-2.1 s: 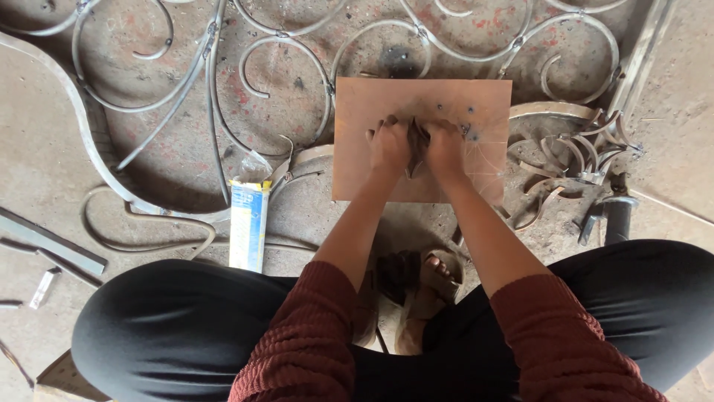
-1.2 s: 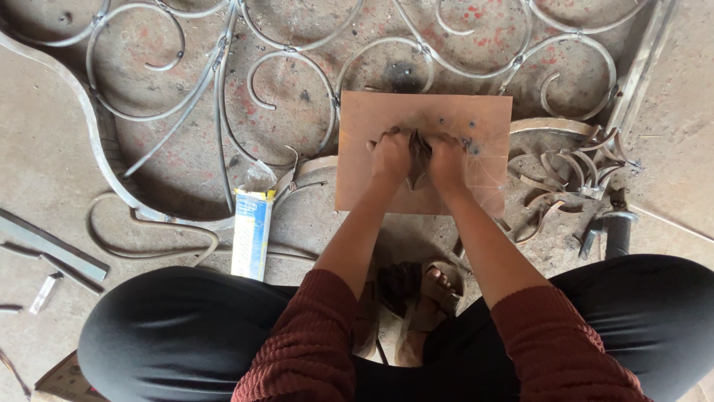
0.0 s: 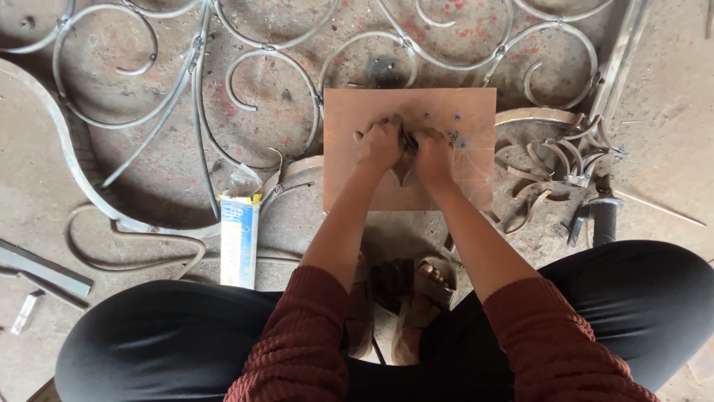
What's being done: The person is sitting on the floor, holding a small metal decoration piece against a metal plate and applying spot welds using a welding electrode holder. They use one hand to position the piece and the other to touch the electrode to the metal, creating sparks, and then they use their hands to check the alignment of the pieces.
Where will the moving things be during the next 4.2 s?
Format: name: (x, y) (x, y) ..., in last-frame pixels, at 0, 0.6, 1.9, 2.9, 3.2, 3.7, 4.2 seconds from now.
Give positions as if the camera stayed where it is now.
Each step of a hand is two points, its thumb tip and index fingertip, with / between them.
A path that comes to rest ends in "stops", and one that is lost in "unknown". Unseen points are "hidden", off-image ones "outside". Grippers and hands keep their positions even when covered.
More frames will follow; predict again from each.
curved metal strip: hidden hidden hidden (522, 178) (476, 149) (394, 146) (392, 148)
left hand: (396, 139)/(399, 128) (383, 148)/(386, 143) (338, 125)/(336, 117) (349, 144)/(347, 139) (344, 150)/(344, 145) (359, 153)/(360, 146) (359, 149)/(362, 141)
right hand: (411, 148)/(412, 138) (411, 153)/(417, 138) (530, 168)/(548, 156) (534, 161)/(540, 159) (469, 131)/(473, 130) (403, 152)/(402, 145) (393, 151)/(396, 146)

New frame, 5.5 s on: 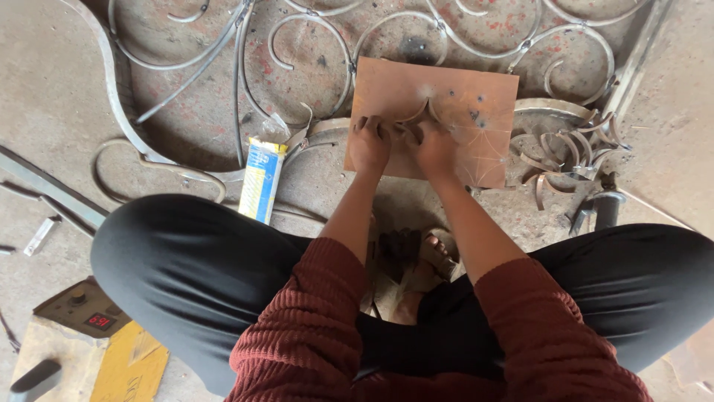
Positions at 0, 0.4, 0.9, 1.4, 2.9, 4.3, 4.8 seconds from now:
curved metal strip: (412, 133) (458, 127) (423, 150) (421, 157) (426, 155) (495, 186) hidden
left hand: (378, 128)/(380, 121) (389, 134)/(392, 116) (394, 136)/(411, 119) (390, 131)/(391, 122) (388, 130)/(387, 120) (385, 133)/(384, 112) (379, 131)/(379, 112)
right hand: (410, 132)/(421, 128) (457, 121)/(457, 118) (414, 156)/(428, 147) (415, 162)/(423, 153) (417, 161)/(427, 146) (492, 183)/(499, 179) (548, 177)/(569, 166)

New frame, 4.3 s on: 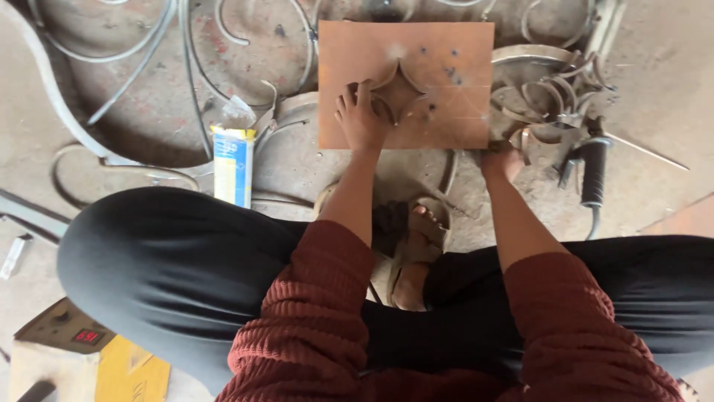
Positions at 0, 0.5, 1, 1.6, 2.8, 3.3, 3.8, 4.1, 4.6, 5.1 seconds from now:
curved metal strip: hidden (549, 124) (497, 93) (474, 108) hidden hidden hidden (397, 52) (402, 69) (405, 73)
left hand: (373, 104)/(370, 82) (366, 103)/(364, 82) (360, 101)/(362, 86) (356, 106)/(359, 90) (337, 199)/(320, 178) (333, 154)/(314, 130) (287, 78)/(253, 65) (324, 71)/(305, 48) (341, 75)/(334, 52) (346, 80)/(341, 59)
right hand: (487, 147)/(494, 143) (546, 136)/(568, 122) (504, 81)/(507, 74) (477, 105)/(471, 98) unknown

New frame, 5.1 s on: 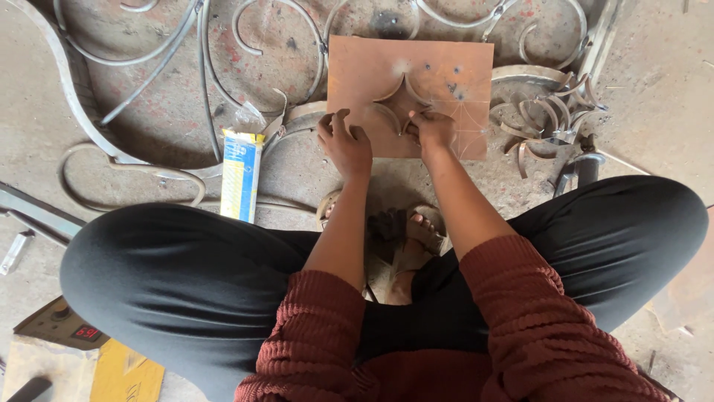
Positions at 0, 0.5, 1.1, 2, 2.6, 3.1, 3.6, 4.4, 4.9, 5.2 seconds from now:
welding electrode holder: (587, 169) (587, 169) (587, 169) (587, 169) (587, 169) (587, 169) (587, 169) (587, 169) (598, 205) (707, 181)
dark work glove: (386, 229) (386, 229) (386, 229) (386, 229) (386, 229) (386, 229) (386, 229) (370, 225) (362, 223) (368, 199)
left hand: (351, 130)/(347, 111) (352, 131)/(349, 113) (350, 131)/(348, 112) (365, 137)/(364, 120) (391, 140)/(385, 134) (390, 140)/(387, 137) (389, 140)/(387, 137) (409, 185)/(414, 177) (401, 221)/(389, 209) (404, 215)/(393, 197)
right hand: (412, 112)/(413, 117) (415, 111)/(418, 115) (413, 110)/(417, 115) (448, 127)/(444, 124) (435, 124)/(434, 120) (399, 140)/(401, 133) (398, 141)/(402, 134) (566, 96)/(589, 98) (583, 202)/(614, 206) (631, 124)/(674, 129)

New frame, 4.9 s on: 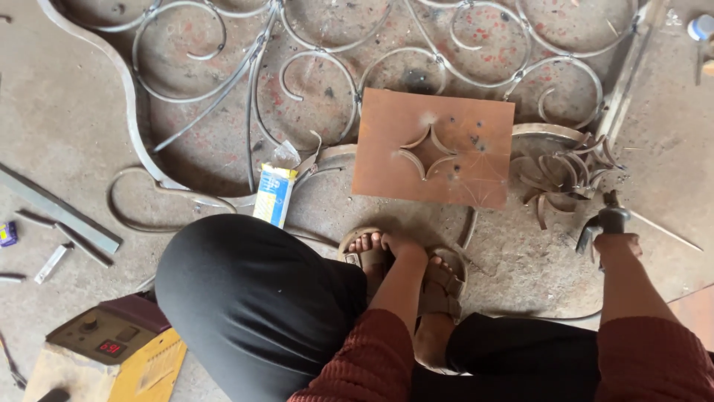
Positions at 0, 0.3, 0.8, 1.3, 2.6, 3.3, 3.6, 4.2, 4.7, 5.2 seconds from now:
welding electrode holder: (610, 221) (681, 171) hidden (678, 201) (567, 188) (573, 204) (576, 204) (589, 193) (560, 199) (522, 222)
dark work glove: (387, 255) (396, 221) (420, 136) (371, 163) (390, 142) (382, 142) (384, 142) (387, 143) (386, 143) (368, 146)
left hand: (420, 257)/(408, 246) (424, 251)/(412, 235) (420, 137)/(416, 126) (375, 162)/(369, 155) (388, 149)/(386, 126) (387, 150)/(385, 130) (387, 149)/(385, 132) (387, 147)/(390, 131) (388, 149)/(389, 134) (365, 146)/(362, 137)
right hand: (595, 240)/(625, 244) (629, 166)/(669, 170) (578, 156)/(614, 138) (488, 167)/(527, 145) (468, 202)/(501, 169) (469, 201)/(502, 170) (474, 198)/(503, 170) (474, 193)/(511, 158) (477, 204)/(513, 172) (479, 249)/(509, 214)

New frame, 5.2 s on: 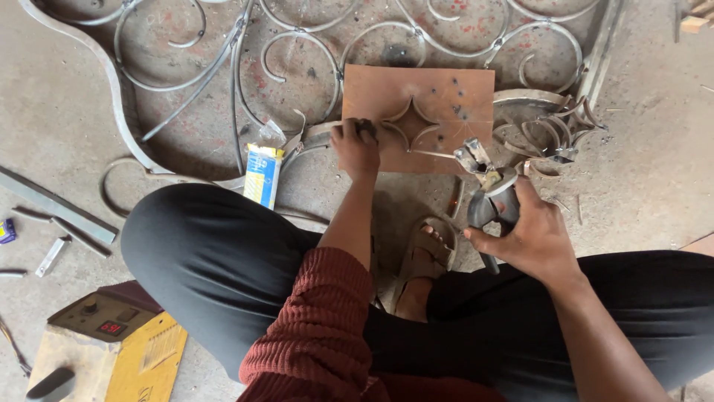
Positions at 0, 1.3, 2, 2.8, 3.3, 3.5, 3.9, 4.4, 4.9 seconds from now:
welding electrode holder: (495, 195) (484, 195) (484, 196) (507, 170) (500, 165) (492, 163) (488, 163) (481, 169) (481, 169)
dark work glove: (364, 130) (359, 135) (356, 139) (364, 138) (388, 203) (404, 215) (413, 221) hidden hidden
left hand: (363, 131)/(359, 121) (352, 135)/(345, 127) (355, 135)/(346, 130) (358, 132)/(357, 128) (408, 184)/(399, 190) (438, 204)/(426, 202) (465, 203)/(450, 197) (468, 201)/(451, 195) (462, 202)/(450, 191)
right hand: (471, 232)/(502, 196) (461, 229)/(489, 193) (460, 231)/(488, 194) (473, 202)/(514, 167) (471, 198)/(506, 167) (466, 195)/(498, 161) (462, 195)/(495, 164) (457, 197)/(491, 148) (455, 198)/(488, 146)

